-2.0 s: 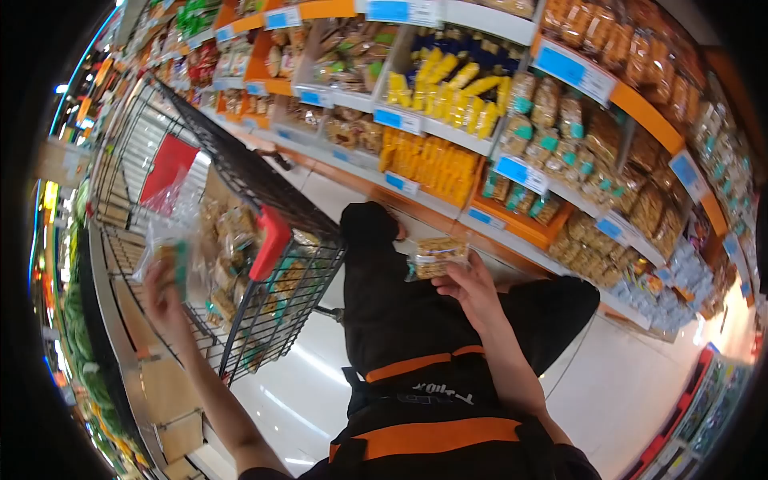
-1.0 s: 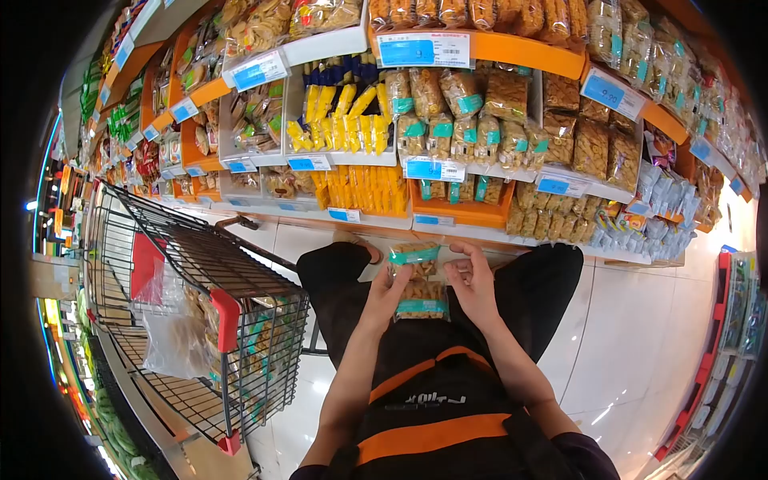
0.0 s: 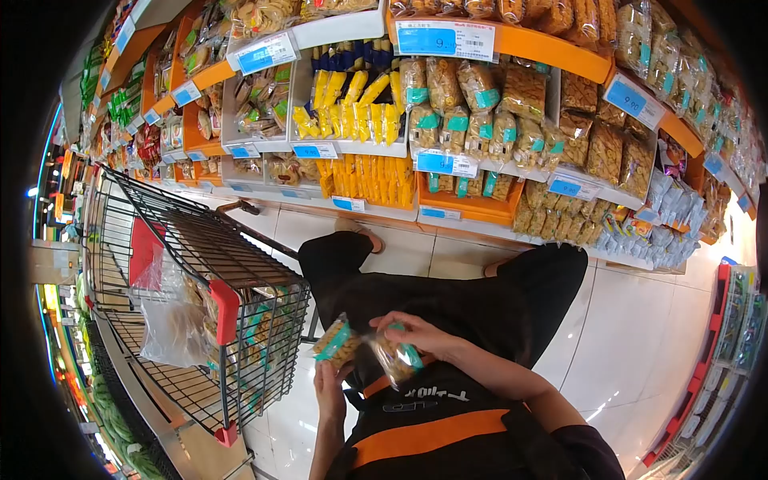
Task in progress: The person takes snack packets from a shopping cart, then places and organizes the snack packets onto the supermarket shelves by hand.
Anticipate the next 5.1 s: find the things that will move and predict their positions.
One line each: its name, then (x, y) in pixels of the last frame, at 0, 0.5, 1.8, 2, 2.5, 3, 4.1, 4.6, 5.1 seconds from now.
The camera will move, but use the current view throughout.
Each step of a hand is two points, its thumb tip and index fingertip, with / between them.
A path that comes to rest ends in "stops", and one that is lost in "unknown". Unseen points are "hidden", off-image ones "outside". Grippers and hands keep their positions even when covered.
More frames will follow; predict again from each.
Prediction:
clear snack packet with teal band: (337, 343) (365, 330) (397, 314) (396, 317) (394, 300) (422, 217) hidden hidden hidden
clear snack packet with teal band: (398, 355) (404, 350) (429, 340) (428, 340) (425, 331) (460, 273) (470, 219) (468, 210) (443, 196)
left hand: (326, 360)/(338, 349) (332, 403)/(342, 397) (353, 419)/(366, 409) (357, 420)/(371, 409) (326, 363)/(319, 341) (425, 227)/(424, 204) (430, 204)/(438, 180) (429, 207)/(438, 184) (429, 214)/(439, 171)
right hand: (384, 333)/(378, 330) (390, 325)/(386, 322) (421, 309)/(418, 310) (420, 310)/(415, 310) (418, 302)/(415, 298) (474, 247)/(469, 239) (471, 232)/(484, 211) (472, 223)/(480, 208) (441, 200)/(453, 189)

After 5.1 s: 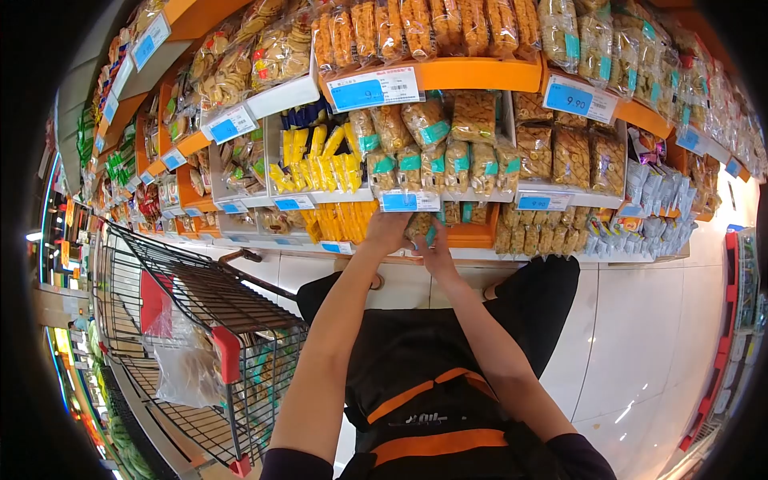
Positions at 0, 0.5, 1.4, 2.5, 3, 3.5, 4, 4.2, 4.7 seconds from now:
clear snack packet with teal band: (421, 229) (425, 230) (449, 228) (447, 237) (444, 240) (438, 241) (449, 235) (442, 237) (437, 230)
left hand: (410, 248)/(414, 206) (406, 253)/(411, 206) (408, 246)/(414, 216) (403, 229)/(420, 219) (425, 246)/(433, 222) (413, 241)/(399, 231) (409, 247)/(410, 214) (405, 243)/(408, 212) (406, 239)/(411, 209)
right hand: (418, 234)/(431, 220) (417, 236)/(431, 225) (451, 239)/(462, 225) (453, 245)/(457, 237) (450, 248)/(454, 240) (443, 256)/(448, 246) (455, 245)/(462, 231) (448, 246)/(454, 233) (440, 243)/(451, 230)

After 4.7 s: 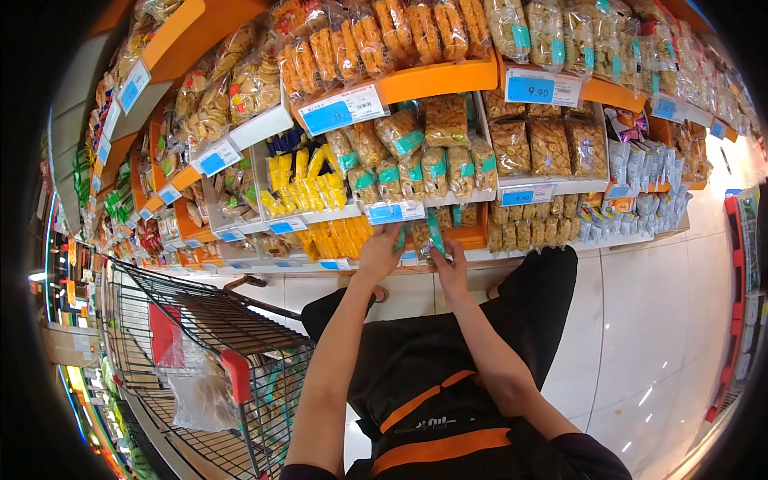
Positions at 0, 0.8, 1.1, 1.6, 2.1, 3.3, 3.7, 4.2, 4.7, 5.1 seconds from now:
clear snack packet with teal band: (427, 236) (407, 238) (405, 234) hidden hidden (409, 238) stops
clear snack packet with teal band: hidden hidden hidden hidden hidden (445, 272) (427, 236) (414, 236) hidden hidden
left hand: (399, 249)/(401, 219) (400, 252)/(397, 223) (402, 249)/(403, 222) (360, 289)/(349, 259) (253, 399)/(232, 383) (447, 304)/(431, 279) (421, 259)/(414, 219) (419, 257)/(407, 220) (415, 236)/(418, 221) (220, 371)/(221, 370)
right hand: (433, 249)/(442, 235) (417, 234)/(421, 219) (405, 246)/(415, 225) (387, 247)/(402, 219) (391, 249)/(416, 221) (452, 270)/(455, 259) (436, 240)/(421, 223) (427, 225)/(422, 213) (415, 250)/(424, 216) (413, 244)/(431, 212)

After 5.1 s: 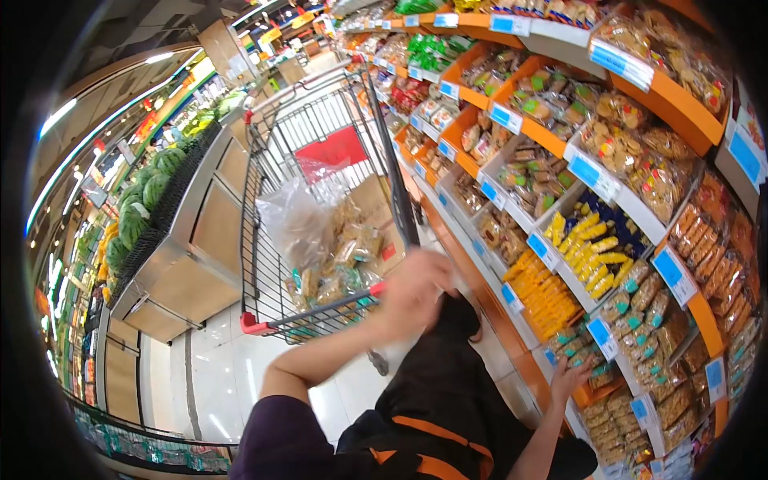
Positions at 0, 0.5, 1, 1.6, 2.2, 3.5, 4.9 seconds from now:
clear snack packet with teal band: hidden hidden (390, 249) (561, 403) (587, 370) hidden (607, 385)
left hand: (434, 282)/(448, 289) (384, 251)/(366, 232) (358, 237)/(409, 216) (553, 412)/(578, 384) (570, 365)/(590, 354) (373, 302)/(385, 285) (547, 404)/(559, 377)
right hand: (566, 356)/(595, 353) (569, 353)/(595, 354) (562, 359)/(594, 357) (574, 404)/(575, 395) (573, 373)/(599, 371) (564, 369)/(599, 371) (550, 412)/(583, 400)

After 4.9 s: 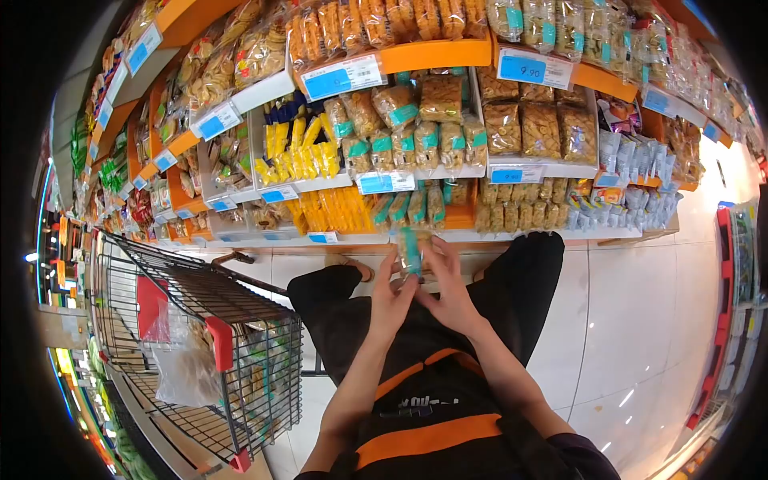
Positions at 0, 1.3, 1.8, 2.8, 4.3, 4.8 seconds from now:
clear snack packet with teal band: hidden hidden hidden (293, 322) (472, 201) (464, 199)
clear snack packet with teal band: hidden hidden hidden (306, 357) (437, 199) (446, 201)
left hand: (414, 278)/(397, 249) (195, 375)/(186, 365) (269, 386)/(253, 360) (287, 335)/(275, 315) (458, 216)/(453, 200) (446, 217)/(442, 201)
right hand: (422, 280)/(426, 244) (446, 228)/(471, 210) (447, 261)/(463, 238) (341, 327)/(327, 300) (493, 213)/(490, 202) (474, 215)/(468, 207)

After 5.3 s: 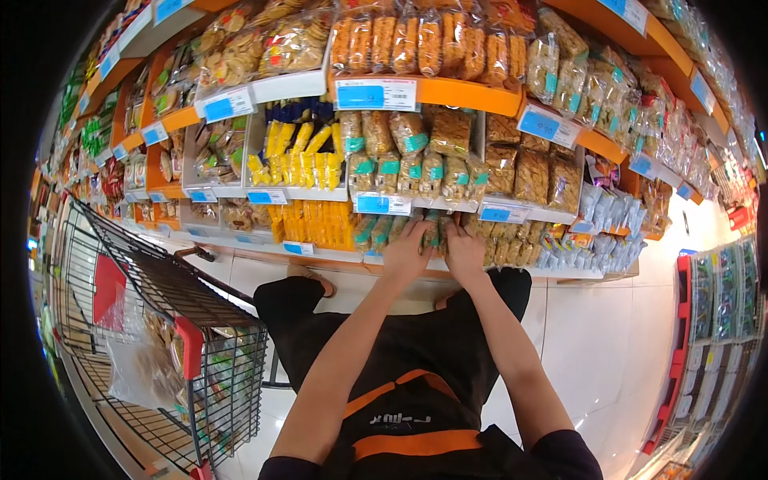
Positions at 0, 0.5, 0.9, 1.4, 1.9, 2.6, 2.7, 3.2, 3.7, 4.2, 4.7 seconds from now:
clear snack packet with teal band: (430, 233) (383, 295) (370, 293) (356, 235) (361, 207) (361, 211) (360, 209) (359, 218) stops
clear snack packet with teal band: hidden hidden hidden hidden hidden hidden hidden hidden (123, 398) (288, 326) (372, 282)
clear snack packet with teal band: hidden hidden hidden hidden hidden hidden hidden hidden (149, 405) (316, 368) (370, 318)
left hand: (426, 242)/(428, 224) (347, 275)/(354, 262) (342, 285)/(355, 281) (347, 277)/(347, 254) (356, 233)/(347, 213) (153, 411)/(149, 395) (192, 423)/(179, 402) (205, 413)/(185, 385) (140, 411)/(119, 395) (305, 379)/(277, 323) (373, 330)/(371, 260)
right hand: (453, 241)/(451, 229) (381, 310)/(392, 272) (373, 318)/(376, 274) (368, 257)/(368, 240) (352, 215)/(368, 217) (351, 219)/(380, 205) (358, 218)/(384, 199) (380, 272)/(383, 257) (374, 286)/(372, 274) (318, 336)/(306, 299) (377, 309)/(372, 255)

